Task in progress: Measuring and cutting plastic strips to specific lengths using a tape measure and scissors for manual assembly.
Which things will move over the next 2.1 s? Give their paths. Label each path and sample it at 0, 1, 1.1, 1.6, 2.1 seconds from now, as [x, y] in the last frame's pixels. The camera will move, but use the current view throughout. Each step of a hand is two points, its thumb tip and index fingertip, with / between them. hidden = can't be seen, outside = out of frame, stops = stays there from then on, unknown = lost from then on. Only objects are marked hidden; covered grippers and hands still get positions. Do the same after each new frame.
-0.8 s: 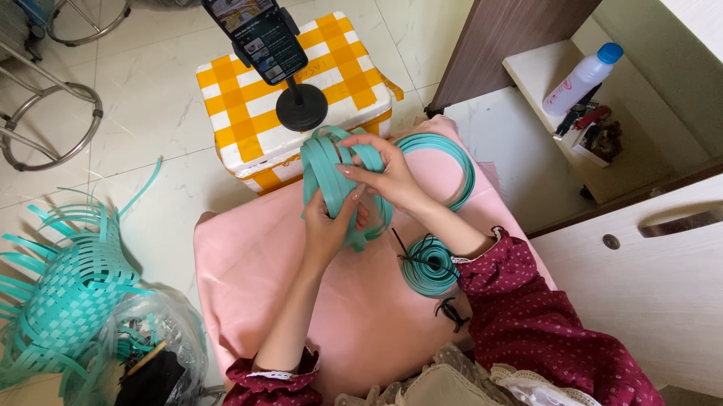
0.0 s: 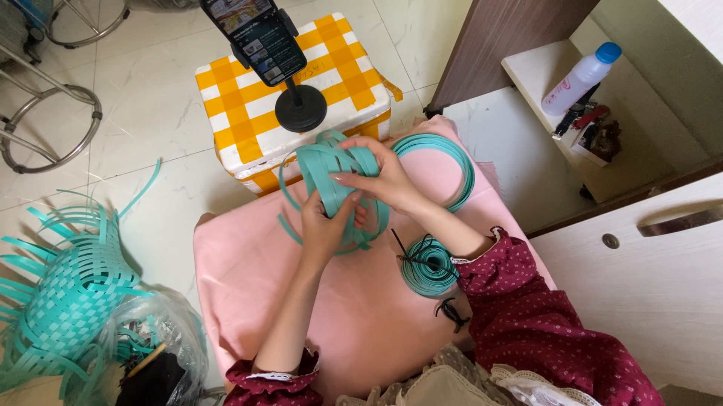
left hand: [359, 193]/[354, 198] [356, 187]/[359, 193] [346, 184]/[354, 187] [354, 188]/[355, 197] [334, 180]/[345, 192]
right hand: [336, 172]/[337, 142] [346, 162]/[349, 133] [350, 154]/[352, 128] [344, 163]/[344, 141] [356, 148]/[356, 127]

